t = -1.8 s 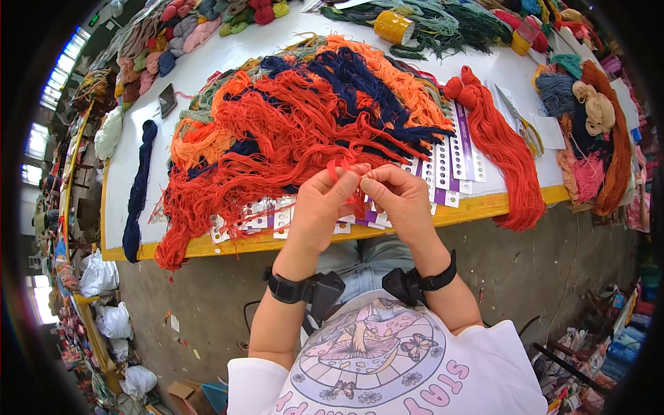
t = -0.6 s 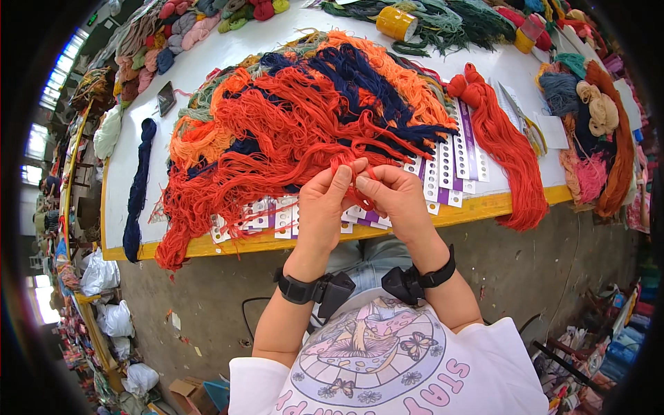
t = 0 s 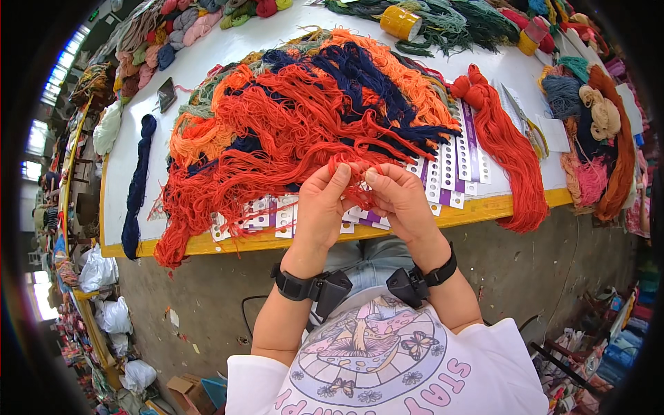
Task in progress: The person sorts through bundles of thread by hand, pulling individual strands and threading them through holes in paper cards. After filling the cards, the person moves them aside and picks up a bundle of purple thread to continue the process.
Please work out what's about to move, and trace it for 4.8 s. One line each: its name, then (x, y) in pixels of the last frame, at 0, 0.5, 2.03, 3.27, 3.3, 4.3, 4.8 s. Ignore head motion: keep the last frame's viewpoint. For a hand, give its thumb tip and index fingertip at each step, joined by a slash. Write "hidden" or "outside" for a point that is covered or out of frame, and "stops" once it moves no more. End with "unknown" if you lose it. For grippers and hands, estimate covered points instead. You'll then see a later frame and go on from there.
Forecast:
thin bunch of red thread strands: (355, 178) (354, 177) (359, 157) (424, 144) (424, 144) (418, 143) (416, 143)
left hand: (344, 165)/(357, 163) (343, 165)/(356, 163) (290, 156)/(320, 172) (449, 156)/(448, 155) (455, 157)/(454, 158) (433, 154)/(432, 157) (432, 156)/(427, 156)
right hand: (372, 174)/(364, 174) (368, 176)/(364, 173) (415, 164)/(415, 159) (477, 153)/(456, 155) (475, 152)/(454, 154) (450, 152)/(448, 151) (450, 148)/(444, 156)

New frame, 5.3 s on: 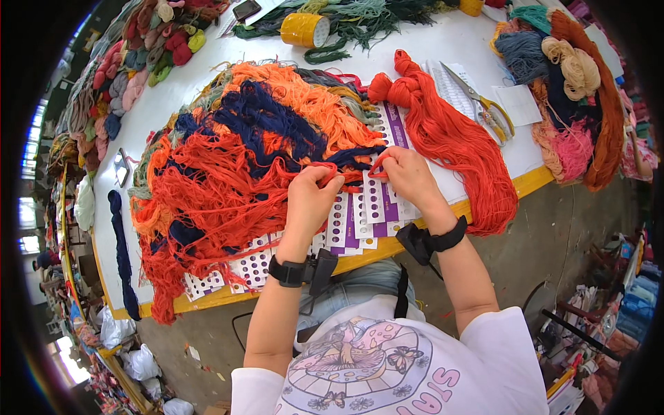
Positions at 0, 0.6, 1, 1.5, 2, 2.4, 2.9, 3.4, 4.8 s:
thin bunch of red thread strands: (327, 168) (348, 171) (276, 160) (328, 160) (298, 154) (280, 201) (276, 239) (267, 252) (263, 248)
left hand: (338, 175)/(332, 171) (379, 187)/(377, 190) (172, 146)/(184, 137) (351, 178)/(346, 171) (307, 167)/(305, 168) (251, 180)/(297, 172) (254, 225)/(283, 213) (249, 239)/(264, 233) (238, 236)/(265, 228)
right hand: (388, 159)/(383, 167) (380, 174)/(374, 169) (379, 170)/(375, 168) (371, 179)/(373, 171) (366, 180)/(368, 164) (333, 189)/(331, 180) (284, 238)/(284, 235) (279, 243)/(277, 244) (274, 238)/(273, 238)

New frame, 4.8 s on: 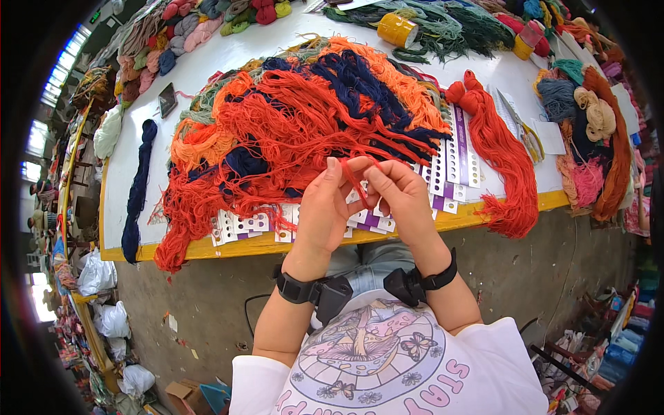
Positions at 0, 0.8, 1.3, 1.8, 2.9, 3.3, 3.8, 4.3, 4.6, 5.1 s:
thin bunch of red thread strands: (356, 182) (360, 180) (361, 184) (450, 163) hidden hidden hidden hidden hidden hidden
thick bunch of red thread strands: hidden hidden hidden hidden (604, 260) (382, 237) (336, 219) (357, 218) (354, 197) (332, 228)
left hand: (338, 161)/(363, 163) (340, 163)/(363, 165) (333, 162)/(363, 166) (327, 172)/(351, 172) (419, 189)/(428, 182) (367, 187)/(381, 176) (295, 173)/(308, 156) (339, 212)/(335, 205) (293, 191)/(290, 173) (300, 235)/(306, 218)
right hand: (370, 174)/(365, 177) (370, 176)/(365, 177) (369, 176)/(363, 181) (558, 200)/(556, 194) (637, 265)/(642, 245) (415, 216)/(404, 212) (346, 224)/(350, 211) (360, 214)/(357, 197) (371, 204)/(371, 191) (360, 195)/(356, 188)

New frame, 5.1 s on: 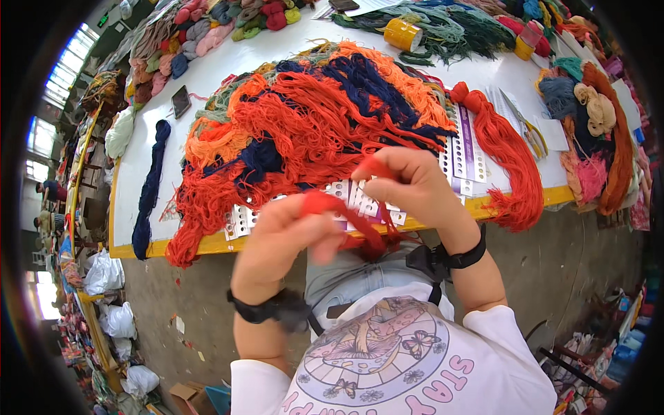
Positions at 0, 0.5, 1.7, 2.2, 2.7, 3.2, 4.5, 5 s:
thick bunch of red thread strands: (342, 213) (120, 269) (315, 214) (304, 209) (256, 227) (227, 201) (405, 149) (408, 147)
right hand: (368, 181)/(365, 175) (468, 118)/(454, 121) (341, 197)/(339, 202) (358, 182)/(355, 190) (590, 237)/(590, 239) (571, 210)/(567, 206) (459, 144)/(458, 146) (458, 141)/(455, 149)

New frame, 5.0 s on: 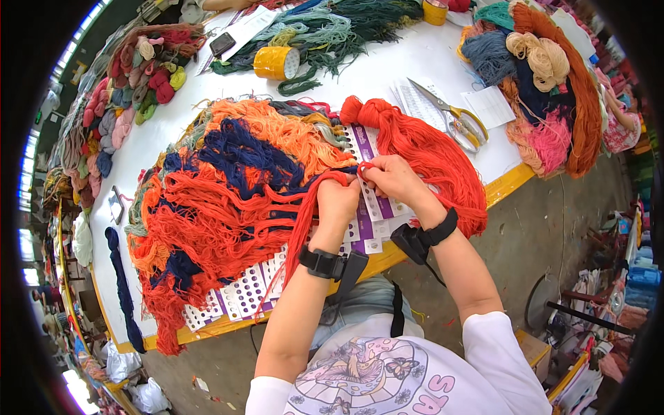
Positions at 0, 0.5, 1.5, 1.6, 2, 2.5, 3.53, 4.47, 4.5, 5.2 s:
thick bunch of red thread strands: (313, 199) (293, 188) (261, 203) (203, 193) (295, 193) (296, 188) (165, 301) (288, 370) (288, 365) (230, 321)
left hand: (361, 180)/(364, 185) (331, 185)/(333, 187) (244, 156)/(255, 148) (169, 163)/(181, 154) (331, 194)/(328, 184) (333, 190)/(331, 186) (118, 272)/(121, 265) (270, 381)/(263, 373) (270, 381)/(266, 375) (252, 358)/(237, 342)
right hand: (366, 172)/(368, 180) (373, 168)/(366, 173) (366, 178)/(361, 178) (367, 177)/(362, 177) (354, 181)/(356, 178) (361, 185)/(358, 179) (353, 200)/(350, 166) (240, 338)/(238, 340) (245, 341)/(239, 340) (253, 328)/(218, 279)

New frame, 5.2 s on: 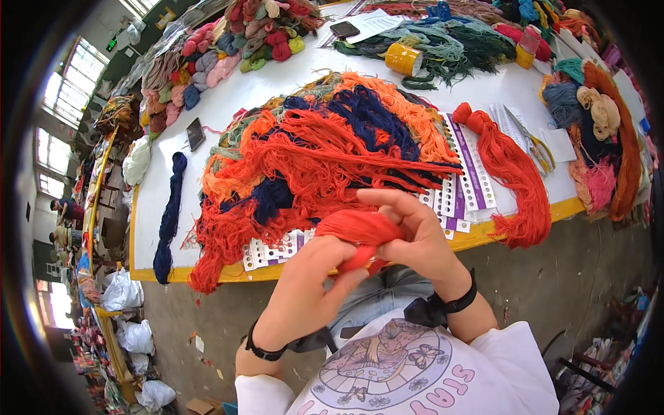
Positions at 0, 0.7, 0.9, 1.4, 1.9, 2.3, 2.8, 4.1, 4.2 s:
large knotted red thread skein: (508, 164) (508, 164) (525, 168) (402, 244) (73, 272) (109, 231) (200, 214) (226, 201) (226, 201)
thick bunch of red thread strands: (358, 233) (437, 241) (468, 246) hidden hidden hidden hidden hidden hidden
left hand: (363, 281)/(357, 256) (363, 300)/(357, 293) (417, 282)/(427, 267) (407, 286)/(390, 254) unknown
right hand: (377, 248)/(361, 190) (481, 210)/(470, 195) (488, 134)/(494, 128) (408, 268)/(402, 226) (372, 202)/(370, 197) (382, 205)/(378, 202) (386, 215)/(383, 212) (496, 175)/(509, 155) (495, 175)/(508, 155)

